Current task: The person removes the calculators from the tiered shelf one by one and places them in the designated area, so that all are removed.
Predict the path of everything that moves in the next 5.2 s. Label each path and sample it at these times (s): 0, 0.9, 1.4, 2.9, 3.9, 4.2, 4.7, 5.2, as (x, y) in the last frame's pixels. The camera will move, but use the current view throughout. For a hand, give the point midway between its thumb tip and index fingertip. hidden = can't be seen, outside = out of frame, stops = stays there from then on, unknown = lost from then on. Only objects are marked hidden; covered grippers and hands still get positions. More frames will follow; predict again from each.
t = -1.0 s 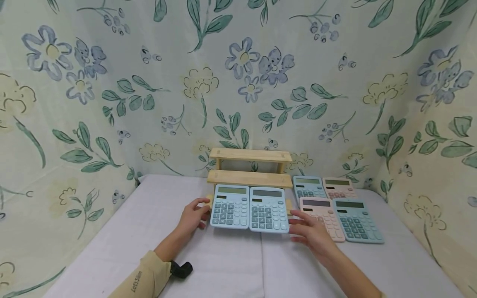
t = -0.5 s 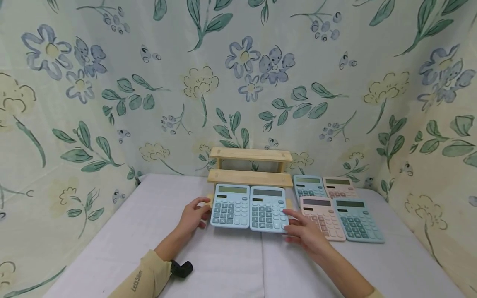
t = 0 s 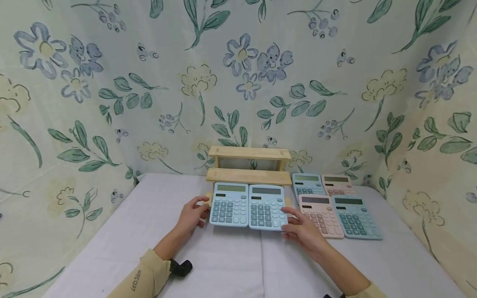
light blue calculator: (268, 208) (270, 210) (275, 211) (322, 225) (358, 240) (367, 246) (376, 249) (378, 253)
right hand: (287, 218) (290, 220) (295, 221) (347, 237) (383, 252) (393, 258) (402, 262) (407, 268)

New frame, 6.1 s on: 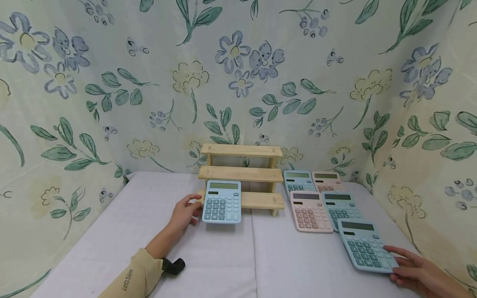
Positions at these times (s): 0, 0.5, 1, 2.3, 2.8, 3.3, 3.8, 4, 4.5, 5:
right hand: (395, 261) (395, 260) (394, 261) (381, 242) (359, 230) (341, 221) (319, 213) (310, 211) (289, 204) (273, 204)

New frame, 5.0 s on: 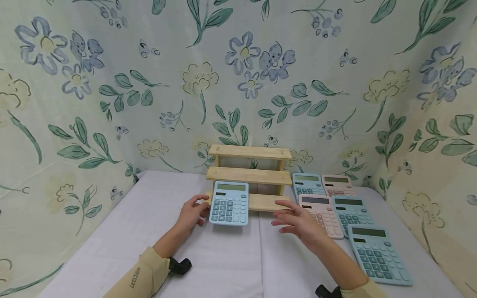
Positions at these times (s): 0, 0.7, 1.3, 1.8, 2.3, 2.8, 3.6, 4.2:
right hand: (281, 207) (267, 209) (255, 208) (248, 210) (245, 211) (244, 214) (248, 214) (255, 215)

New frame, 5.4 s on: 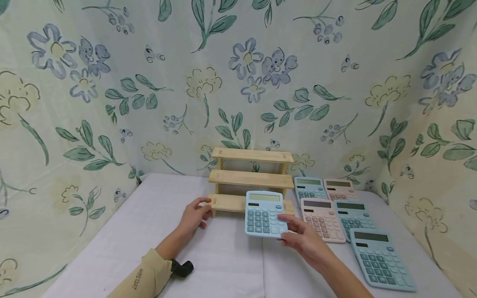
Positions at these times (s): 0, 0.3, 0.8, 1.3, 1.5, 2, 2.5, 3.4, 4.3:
light blue calculator: (265, 214) (277, 218) (290, 224) (302, 231) (305, 234) (314, 240) (322, 247) (336, 256) (338, 255)
right hand: (283, 225) (295, 230) (309, 238) (321, 245) (324, 247) (335, 253) (343, 261) (359, 271) (359, 274)

